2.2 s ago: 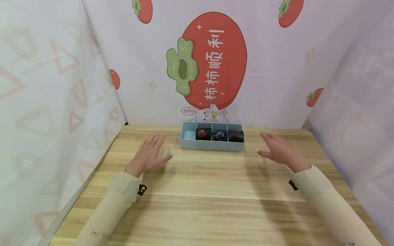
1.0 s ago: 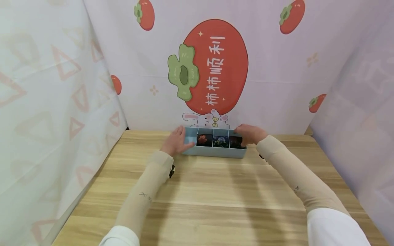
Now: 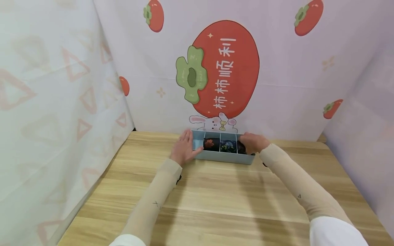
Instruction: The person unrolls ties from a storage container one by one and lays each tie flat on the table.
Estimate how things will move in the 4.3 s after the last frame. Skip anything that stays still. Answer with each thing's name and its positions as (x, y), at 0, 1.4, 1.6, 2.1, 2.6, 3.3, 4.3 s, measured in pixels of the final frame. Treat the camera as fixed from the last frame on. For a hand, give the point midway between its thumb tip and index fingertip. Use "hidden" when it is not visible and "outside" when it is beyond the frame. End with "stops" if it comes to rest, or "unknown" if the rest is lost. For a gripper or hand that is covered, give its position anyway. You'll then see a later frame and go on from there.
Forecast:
dark maroon tie with small blue flowers: (242, 148) (242, 146) (243, 144) (245, 141) (247, 136) (232, 158) (216, 184)
right hand: (245, 150) (245, 149) (245, 148) (249, 137) (251, 130) (240, 152) (223, 180)

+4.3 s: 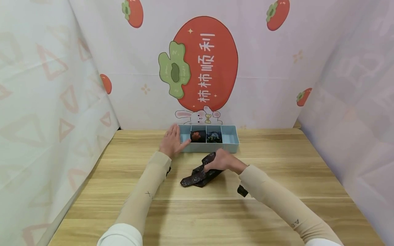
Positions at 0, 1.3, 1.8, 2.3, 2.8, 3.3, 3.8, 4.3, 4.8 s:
dark maroon tie with small blue flowers: (204, 173) (208, 173) (212, 172) (210, 174) stops
right hand: (210, 169) (224, 166) (218, 159) (208, 167) (210, 168) (216, 167) (222, 168) (232, 169) (229, 168)

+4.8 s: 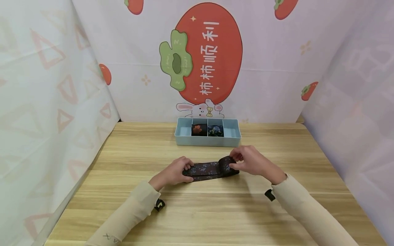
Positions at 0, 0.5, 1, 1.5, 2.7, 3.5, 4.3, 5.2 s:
left hand: (193, 174) (193, 174) (193, 174) (193, 174) (190, 174) (184, 174) (179, 174) (179, 174)
right hand: (230, 163) (220, 165) (225, 167) (231, 165) (245, 163) (235, 165) (233, 166) (246, 165)

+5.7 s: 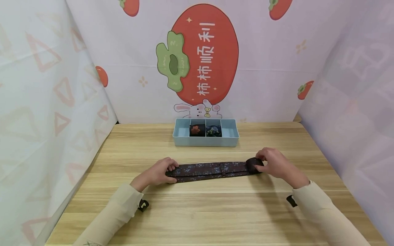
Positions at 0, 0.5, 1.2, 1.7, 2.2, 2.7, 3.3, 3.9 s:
dark maroon tie with small blue flowers: (214, 170) (210, 170) (203, 171) (207, 170) stops
left hand: (177, 175) (173, 174) (165, 175) (165, 174) (165, 174) (164, 174) (159, 174) (159, 174)
right hand: (257, 164) (247, 163) (239, 165) (251, 164) (258, 164) (246, 163) (252, 165) (254, 164)

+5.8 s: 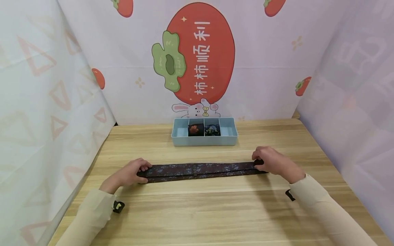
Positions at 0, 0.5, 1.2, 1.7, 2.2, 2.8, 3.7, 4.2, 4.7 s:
dark maroon tie with small blue flowers: (203, 170) (201, 170) (201, 170) (202, 170) (205, 170) (205, 170) (208, 169) (207, 170) (212, 170)
left hand: (149, 175) (143, 175) stops
right hand: (255, 165) (263, 165) (259, 164) (263, 164) (274, 163) (268, 162) (280, 163) (272, 163) (289, 163)

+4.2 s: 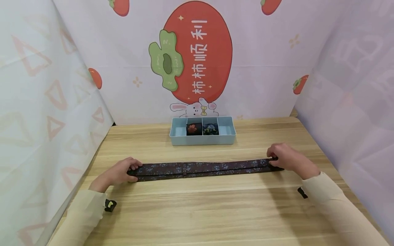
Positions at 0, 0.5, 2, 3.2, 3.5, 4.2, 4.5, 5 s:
dark maroon tie with small blue flowers: (206, 169) (210, 169) (208, 157) (202, 150) stops
left hand: (139, 175) (139, 174) (139, 162) (158, 131) (171, 123) (183, 125) stops
right hand: (270, 162) (287, 161) (281, 152) (243, 124) (222, 122) (209, 128) (209, 131) (208, 133)

